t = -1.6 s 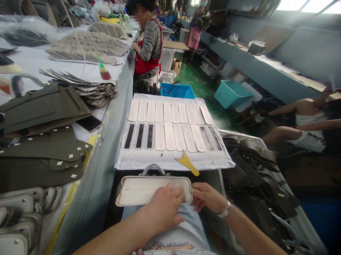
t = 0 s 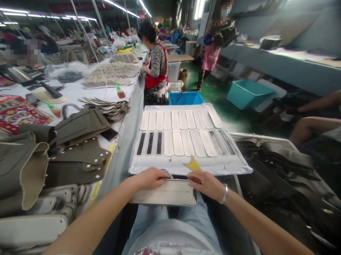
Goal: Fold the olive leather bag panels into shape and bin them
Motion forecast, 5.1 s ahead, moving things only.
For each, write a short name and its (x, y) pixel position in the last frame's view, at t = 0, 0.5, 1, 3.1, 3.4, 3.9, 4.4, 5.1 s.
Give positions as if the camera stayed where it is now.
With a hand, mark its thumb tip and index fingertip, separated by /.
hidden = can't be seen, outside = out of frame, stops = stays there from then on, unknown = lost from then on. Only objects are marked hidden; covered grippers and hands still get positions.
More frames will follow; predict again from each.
olive leather bag with white base insert and grey handle: (163, 192) (164, 201) (166, 200) (165, 195) (162, 195) (162, 197) stops
left hand: (160, 184)/(169, 182) (177, 193)/(180, 191) (178, 194)/(180, 191) (144, 189)/(146, 179) (174, 214)/(177, 203) (177, 207)/(178, 209) (175, 204)/(175, 204) (152, 203)/(150, 206)
right hand: (190, 185)/(188, 182) (190, 190)/(189, 195) (189, 187)/(193, 193) (173, 184)/(170, 184) (191, 205)/(187, 196) (192, 209)/(189, 210) (181, 211)/(181, 227) (178, 204)/(173, 213)

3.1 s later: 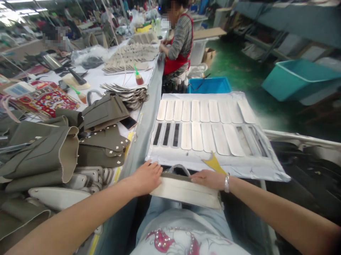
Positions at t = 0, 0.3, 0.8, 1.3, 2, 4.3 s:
left hand: (163, 181)/(165, 171) (195, 213)/(199, 202) (198, 207)/(199, 208) (196, 203)/(195, 202) (171, 198)/(169, 200) (146, 188)/(148, 185)
right hand: (194, 181)/(190, 180) (215, 208)/(211, 197) (215, 211)/(212, 212) (202, 211)/(200, 225) (199, 203)/(193, 210) (153, 188)/(143, 206)

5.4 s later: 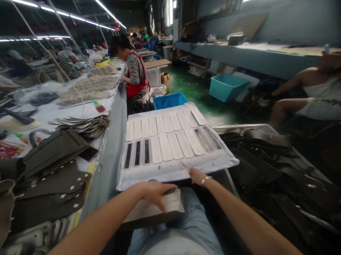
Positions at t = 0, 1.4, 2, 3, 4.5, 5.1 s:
olive leather bag with white base insert and grey handle: (152, 209) hidden (150, 207) (150, 207) (145, 206) (143, 212)
yellow Y-shaped plastic tool: (186, 168) (182, 196) (189, 195) (200, 204) (185, 216) (196, 226)
right hand: (188, 176)/(188, 175) (172, 184)/(180, 187) (179, 180)/(188, 188) (193, 192)/(197, 203) (181, 209)/(184, 213) (188, 210)/(189, 214)

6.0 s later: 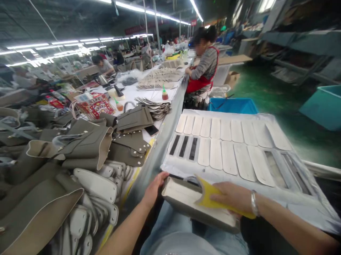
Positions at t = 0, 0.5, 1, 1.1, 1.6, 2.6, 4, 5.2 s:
olive leather bag with white base insert and grey handle: (199, 204) (197, 196) (191, 199) (199, 199) (203, 203) (197, 199) (193, 212) (209, 201)
yellow Y-shaped plastic tool: (216, 198) (188, 169) (173, 170) (173, 170) (176, 172) (184, 179) (156, 220) (173, 208)
left hand: (160, 176)/(168, 174) (155, 176)/(170, 176) (157, 179)/(166, 183) (159, 181)/(166, 183) (161, 183)/(167, 185) (167, 180)/(173, 178) (156, 177)/(171, 179) (172, 177)/(174, 180)
right hand: (212, 196)/(217, 200) (172, 163)/(181, 167) (156, 174)/(166, 174) (156, 176)/(166, 175) (158, 177)/(166, 177) (167, 174)/(172, 179) (162, 208)/(160, 214) (173, 201)/(172, 212)

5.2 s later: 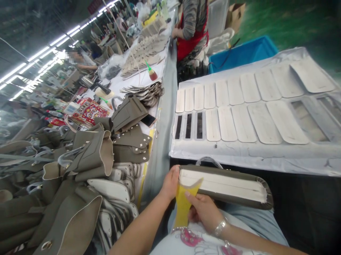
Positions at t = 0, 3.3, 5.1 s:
olive leather bag with white base insert and grey handle: (224, 188) (215, 227) (209, 187)
yellow Y-shaped plastic tool: (185, 200) (330, 169) (330, 169)
olive oval base panel with studs: hidden (176, 225) (214, 185)
left hand: (178, 167)/(183, 168) (118, 235)/(131, 209) (174, 174)/(172, 180)
right hand: (185, 191)/(186, 203) outside/(296, 199) unknown

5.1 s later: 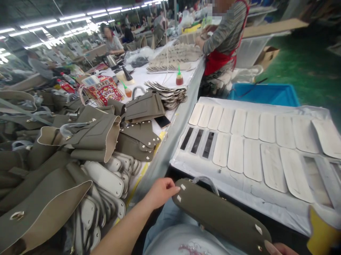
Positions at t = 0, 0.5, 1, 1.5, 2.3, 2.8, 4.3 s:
olive leather bag with white base insert and grey handle: (213, 216) (210, 221) (218, 222) (215, 220) (220, 219) (212, 213) (213, 217)
olive oval base panel with studs: (220, 216) (217, 216) (222, 218) (216, 217) (221, 217) (214, 210) (215, 215)
left hand: (178, 188)/(173, 193) (178, 188)/(172, 192) (179, 190)/(173, 194) outside/(270, 227) outside/(277, 232) (175, 191)/(172, 188) (178, 195)/(180, 182)

